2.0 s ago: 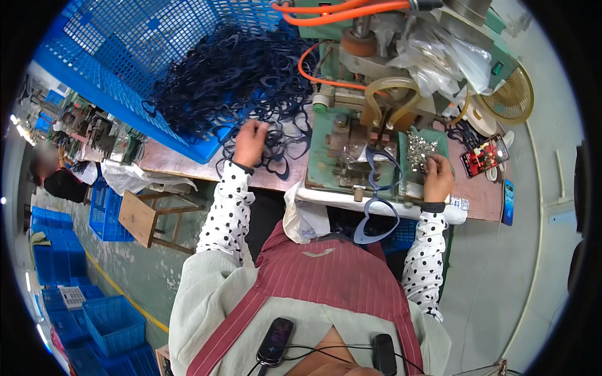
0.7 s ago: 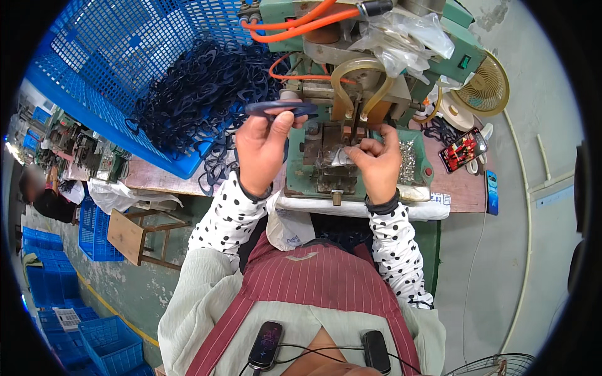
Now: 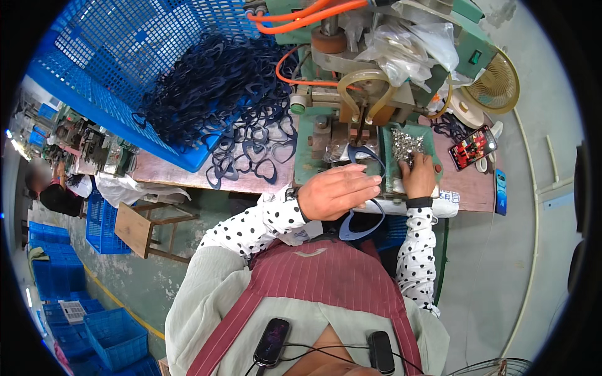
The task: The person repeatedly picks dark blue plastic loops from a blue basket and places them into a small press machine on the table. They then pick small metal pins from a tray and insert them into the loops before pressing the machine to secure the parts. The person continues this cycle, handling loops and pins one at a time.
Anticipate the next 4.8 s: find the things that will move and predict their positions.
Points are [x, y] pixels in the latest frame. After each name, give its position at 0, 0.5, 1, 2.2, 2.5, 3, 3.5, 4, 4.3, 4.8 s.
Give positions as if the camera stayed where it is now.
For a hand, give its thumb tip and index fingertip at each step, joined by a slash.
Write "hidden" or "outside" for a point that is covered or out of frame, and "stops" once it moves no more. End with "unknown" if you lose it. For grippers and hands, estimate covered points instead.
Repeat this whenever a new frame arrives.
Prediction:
dark blue heart-shaped glasses frame: hidden hidden [239, 122] [364, 193] [364, 193] [364, 192] [364, 192] [364, 192] [360, 194] [349, 190]
dark blue heart-shaped glasses frame: hidden hidden hidden hidden hidden hidden [261, 147] [301, 150] [321, 164] [302, 105]
left hand: [362, 204]/[377, 189] [287, 119]/[293, 107] [256, 117]/[255, 111] [360, 202]/[384, 198] [360, 202]/[381, 198] [280, 157]/[280, 152] [273, 139]/[266, 135] [291, 146]/[296, 134] [319, 166]/[328, 156] [303, 111]/[308, 102]
right hand: [404, 163]/[415, 155] [417, 155]/[418, 153] [417, 155]/[419, 152] [418, 151]/[429, 141] [407, 160]/[412, 156] [414, 154]/[419, 151] [422, 153]/[424, 153] [383, 151]/[383, 141] [361, 146]/[373, 130] [354, 147]/[368, 127]

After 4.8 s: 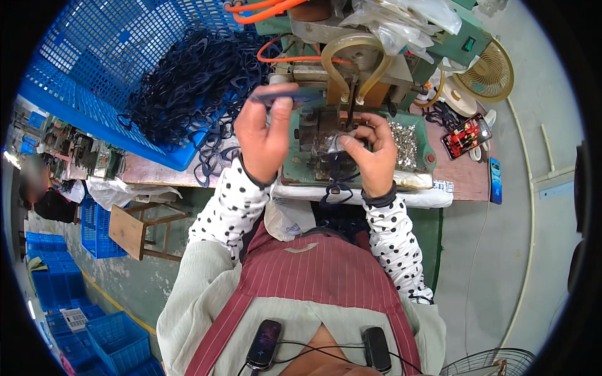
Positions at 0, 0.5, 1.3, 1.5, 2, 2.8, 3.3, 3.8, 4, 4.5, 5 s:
dark blue heart-shaped glasses frame: [285, 97] [271, 99] [281, 89] [281, 93] [288, 92] [292, 94] [351, 191] [352, 186] stops
dark blue heart-shaped glasses frame: hidden hidden hidden hidden hidden hidden hidden hidden hidden [212, 158] [226, 117]
left hand: [286, 103]/[291, 94] [277, 101]/[282, 92] [284, 100]/[286, 93] [284, 99]/[286, 93] [286, 99]/[288, 94] [289, 100]/[288, 96] [350, 200]/[364, 190] [351, 197]/[367, 183] [346, 199]/[360, 186] [216, 159]/[224, 148] [240, 116]/[237, 114]
right hand: [342, 138]/[357, 117] [392, 148]/[401, 142] [373, 136]/[375, 131] [367, 139]/[368, 133] [343, 138]/[354, 128] [342, 132]/[357, 120] [396, 128]/[412, 113] [401, 155]/[411, 152] [407, 147]/[409, 145] [415, 149]/[416, 144] [389, 140]/[387, 132]

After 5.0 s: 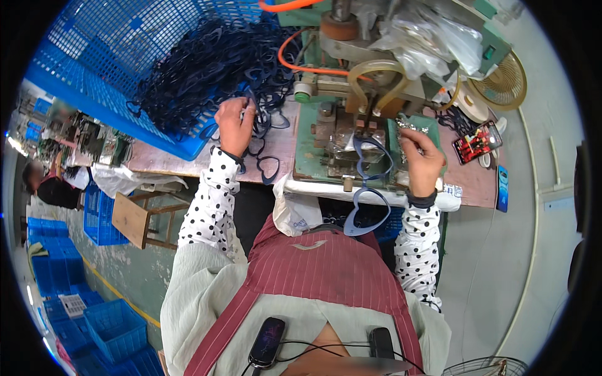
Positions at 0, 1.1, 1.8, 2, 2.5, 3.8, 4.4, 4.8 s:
dark blue heart-shaped glasses frame: [240, 108] [368, 184] [366, 184] [366, 184] [366, 184] hidden hidden hidden
dark blue heart-shaped glasses frame: hidden [263, 157] [257, 160] [256, 161] [261, 125] [367, 184] stops
left hand: [255, 107]/[252, 106] [368, 197]/[384, 182] [282, 168]/[288, 157] [256, 169]/[263, 163] [267, 129]/[266, 125] [363, 192]/[382, 185] [278, 124]/[272, 111] [282, 92]/[256, 82]
right hand: [405, 141]/[403, 133] [420, 150]/[427, 144] [417, 150]/[421, 152] [418, 149]/[419, 149] [408, 146]/[410, 140] [411, 153]/[419, 145] [423, 149]/[425, 148] [427, 148]/[429, 145]

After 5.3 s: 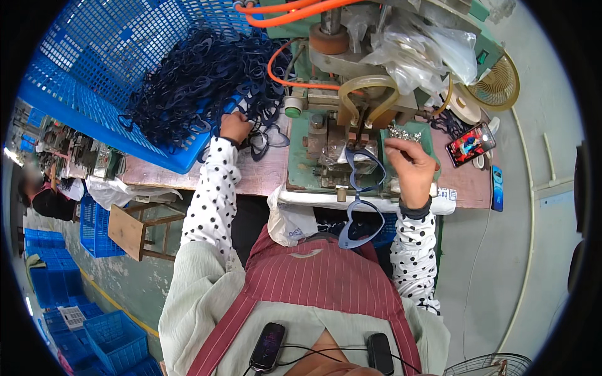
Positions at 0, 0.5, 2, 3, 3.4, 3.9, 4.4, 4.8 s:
dark blue heart-shaped glasses frame: [241, 122] [252, 127] [362, 195] [362, 195] [362, 195] [361, 193] hidden hidden
dark blue heart-shaped glasses frame: hidden hidden hidden [260, 158] [260, 131] [337, 186] [361, 195] [362, 195]
left hand: [249, 125]/[244, 122] [265, 130]/[268, 129] [363, 179]/[369, 175] [274, 145]/[265, 134] [268, 134]/[265, 128] [334, 187]/[347, 178] [361, 206]/[374, 194] [340, 198]/[349, 188]
right hand: [389, 151]/[388, 140] [358, 144]/[378, 123] [412, 166]/[419, 159] [421, 153]/[421, 151] [374, 154]/[378, 139] [359, 145]/[381, 125] [408, 160]/[417, 148] [413, 154]/[415, 153]

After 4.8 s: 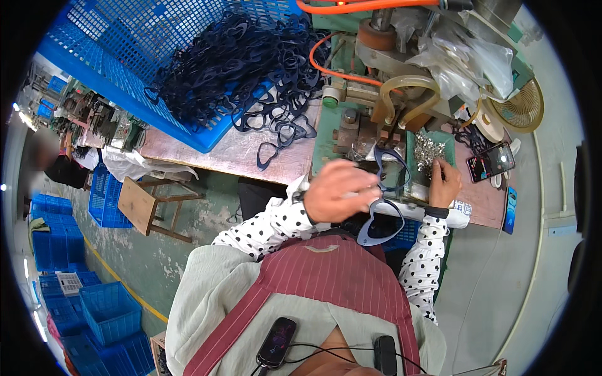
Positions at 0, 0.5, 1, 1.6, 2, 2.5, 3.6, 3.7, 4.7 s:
dark blue heart-shaped glasses frame: [276, 147] [279, 141] [322, 154] [381, 209] [386, 195] [385, 197] [385, 197] [385, 197] hidden
dark blue heart-shaped glasses frame: hidden hidden hidden hidden hidden hidden [361, 187] [365, 192] [379, 197]
left hand: [361, 196]/[372, 187] [282, 151]/[285, 147] [319, 147]/[324, 131] [376, 217]/[395, 217] [384, 209]/[401, 207] [378, 213]/[391, 200] [371, 192]/[385, 180] [378, 200]/[391, 188] [382, 208]/[398, 207]
right hand: [434, 163]/[437, 162] [439, 163]/[441, 159] [418, 157]/[418, 148] [385, 145]/[408, 128] [436, 164]/[448, 156] [434, 162]/[436, 160] [403, 154]/[404, 145] [398, 156]/[400, 146] [431, 163]/[440, 157]

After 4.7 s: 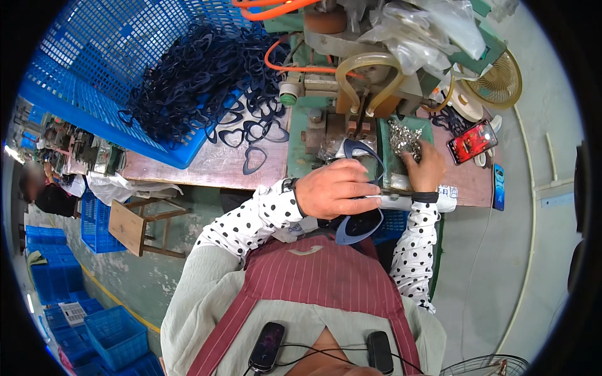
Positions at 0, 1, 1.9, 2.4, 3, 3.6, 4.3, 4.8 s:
dark blue heart-shaped glasses frame: [254, 148] [244, 151] [350, 197] [361, 206] [360, 192] [359, 191] [359, 191] hidden
dark blue heart-shaped glasses frame: hidden hidden [256, 134] [256, 134] [256, 134] [257, 133] [319, 171] [354, 211]
left hand: [360, 204]/[376, 201] [247, 137]/[239, 137] [358, 205]/[371, 196] [360, 217]/[376, 212] [361, 208]/[374, 199] [276, 118]/[277, 115] [325, 179]/[335, 173] [355, 226]/[367, 213]
right hand: [410, 151]/[418, 145] [416, 148]/[420, 147] [360, 143]/[377, 124] [420, 142]/[431, 132] [410, 155]/[415, 153] [417, 150]/[418, 147] [377, 148]/[381, 132] [356, 140]/[377, 119]

